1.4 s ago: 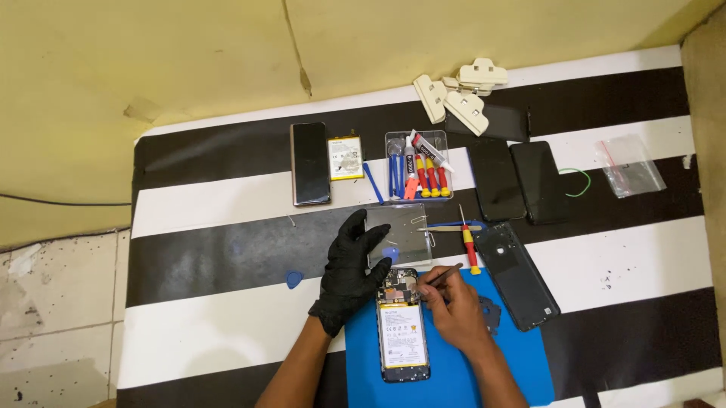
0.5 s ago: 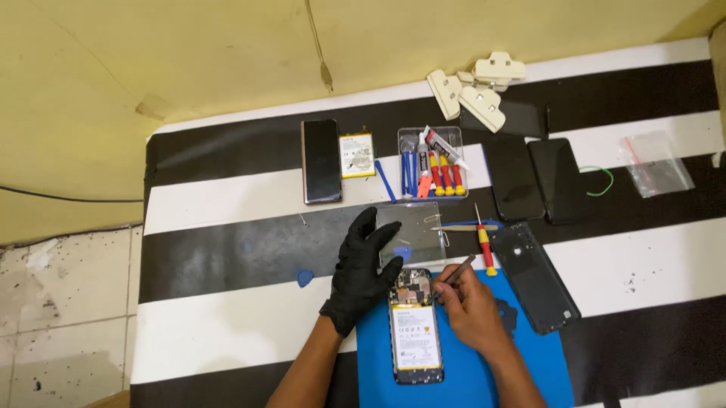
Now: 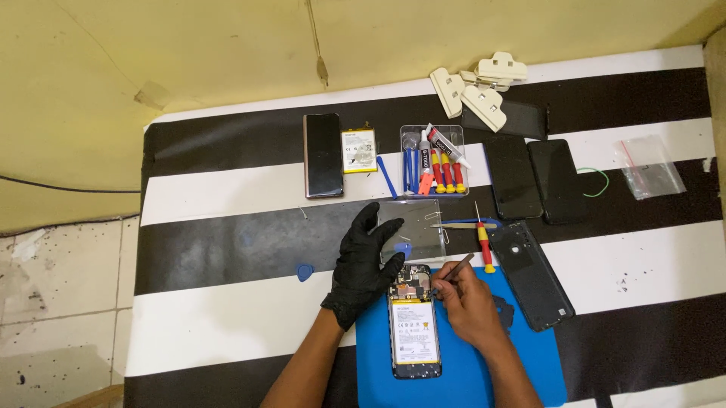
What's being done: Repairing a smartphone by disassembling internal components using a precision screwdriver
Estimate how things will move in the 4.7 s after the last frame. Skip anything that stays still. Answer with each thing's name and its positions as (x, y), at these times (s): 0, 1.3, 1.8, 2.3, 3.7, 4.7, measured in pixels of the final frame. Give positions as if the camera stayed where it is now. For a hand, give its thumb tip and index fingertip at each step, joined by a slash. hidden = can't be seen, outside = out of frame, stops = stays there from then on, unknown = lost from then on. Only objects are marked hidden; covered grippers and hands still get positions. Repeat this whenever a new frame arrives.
dark metal tweezers: (453, 273) (454, 272) (454, 276) (445, 281) (486, 318) (477, 321)
left hand: (401, 254)/(398, 220) (401, 251)/(396, 218) (402, 255)/(398, 220) (413, 274)/(400, 220) (402, 252)/(398, 218) (409, 283)/(406, 227)
right hand: (437, 283)/(438, 278) (440, 283)/(440, 280) (440, 285)/(440, 281) (436, 288)/(435, 289) (468, 320)/(467, 317) (457, 325)/(458, 319)

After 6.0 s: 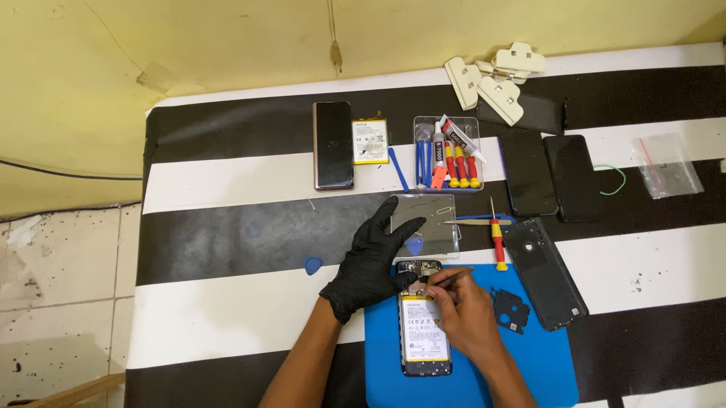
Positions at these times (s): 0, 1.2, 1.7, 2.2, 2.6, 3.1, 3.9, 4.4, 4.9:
dark metal tweezers: (448, 280) (437, 272) (439, 271) (449, 289) (520, 350) (489, 321) (490, 295) (518, 327) (506, 326)
white phone battery with yellow edges: (424, 329) (424, 329) (424, 329) (424, 329) (424, 329) (424, 329) (424, 329) (432, 345) (431, 343)
left hand: (416, 276)/(419, 220) (418, 278)/(420, 220) (418, 278)/(421, 220) (417, 279)/(421, 221) (418, 276)/(422, 221) (418, 281)/(420, 223) (424, 284)/(424, 224) (433, 325)/(454, 250) (432, 319)/(453, 248)
right hand: (432, 288)/(436, 283) (422, 281)/(424, 282) (424, 279)/(426, 281) (439, 290)/(437, 293) (487, 350)/(497, 349) (467, 324)/(469, 315) (465, 296)/(468, 292) (498, 329)/(501, 323) (485, 332)/(482, 327)

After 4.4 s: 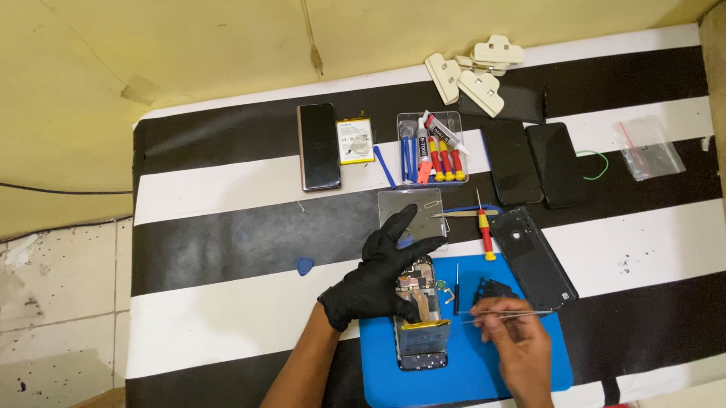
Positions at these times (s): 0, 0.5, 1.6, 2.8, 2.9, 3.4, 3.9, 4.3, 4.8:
dark metal tweezers: (507, 314) (496, 314) (617, 268) (547, 306) (511, 326) (496, 325) (490, 323) (487, 318) (484, 323)
white phone battery with yellow edges: (424, 337) (424, 335) (555, 285) (541, 277) stops
left hand: (423, 317)/(440, 242) (424, 311)/(439, 240) (383, 233)/(393, 210) (383, 230)/(395, 209) (384, 229)/(396, 208) (377, 222)/(386, 222) (376, 227)/(393, 223) (368, 223)/(370, 240) (363, 224)/(363, 211)
right hand: (488, 317)/(491, 311) (476, 320)/(473, 316) (585, 271)/(585, 271) (521, 309)/(524, 303) (487, 332)/(490, 324) (476, 322)/(477, 320) (468, 322)/(469, 319) (471, 320)/(472, 316) (466, 324)/(467, 317)

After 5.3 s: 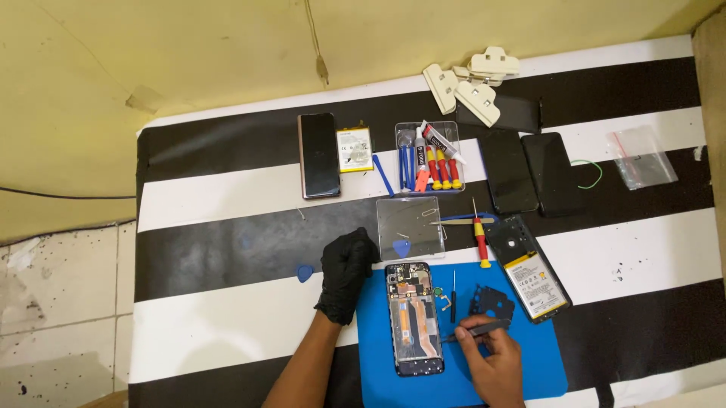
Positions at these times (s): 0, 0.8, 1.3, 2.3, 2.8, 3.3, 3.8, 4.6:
dark metal tweezers: (476, 331) (356, 339) (342, 337) (322, 358) (360, 333) (343, 344) (372, 372) (501, 309)
left hand: (361, 240)/(375, 249) (342, 228)/(358, 216) (352, 232)/(367, 221) (378, 235)/(382, 211) (352, 227)/(348, 188) (358, 218)/(357, 183) (364, 230)/(369, 255) (371, 245)/(388, 240)
right hand: (458, 331)/(460, 325) (346, 343)/(350, 321) (349, 341)/(343, 340) (328, 352)/(324, 355) (355, 322)/(355, 318) (345, 343)/(344, 343) (362, 371)/(352, 355) (479, 308)/(481, 305)

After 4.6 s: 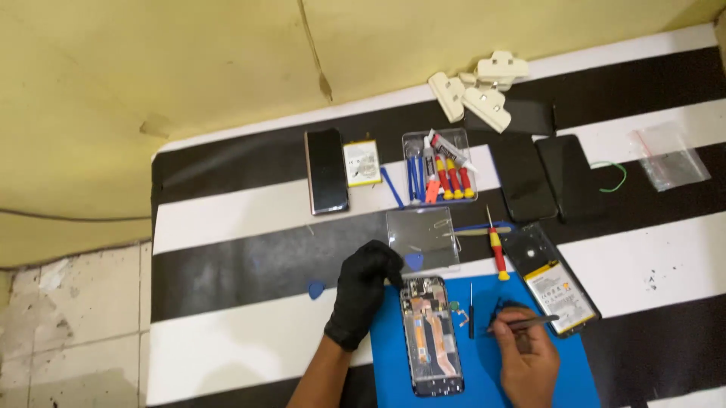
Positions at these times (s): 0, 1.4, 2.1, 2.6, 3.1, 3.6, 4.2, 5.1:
dark metal tweezers: (522, 324) (524, 329) (454, 321) (432, 309) (427, 299) (427, 299) (437, 301) (462, 294)
left hand: (381, 261)/(398, 255) (384, 257)/(400, 252) (382, 254)/(394, 232) (385, 257)/(401, 238) (387, 260)/(400, 238) (389, 264)/(406, 242) (387, 253)/(399, 238) (385, 251)/(398, 237)
right hand: (499, 323)/(501, 319) (497, 327)/(498, 324) (438, 328)/(438, 321) (414, 313)/(415, 307) (411, 308)/(413, 308) (414, 304)/(414, 304) (424, 308)/(423, 313) (441, 299)/(441, 299)

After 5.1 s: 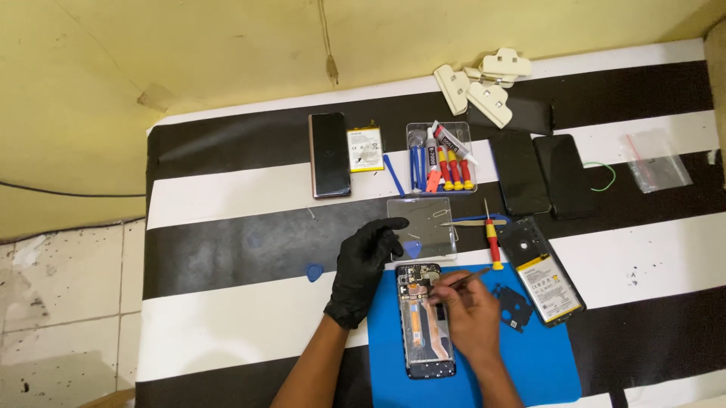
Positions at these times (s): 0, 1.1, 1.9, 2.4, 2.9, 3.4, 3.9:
dark metal tweezers: (459, 282) (446, 277) (438, 280) (438, 278) (441, 278) (455, 280) (454, 283)
left hand: (391, 235)/(403, 222) (406, 275)/(407, 220) (414, 283)/(416, 229) (419, 272)/(403, 218) (415, 278)/(414, 230) stops
right hand: (439, 286)/(439, 286) (430, 283)/(429, 279) (422, 280)/(422, 292) (423, 278)/(423, 289) (423, 277)/(423, 289) (437, 278)/(433, 290) (437, 280)/(436, 290)

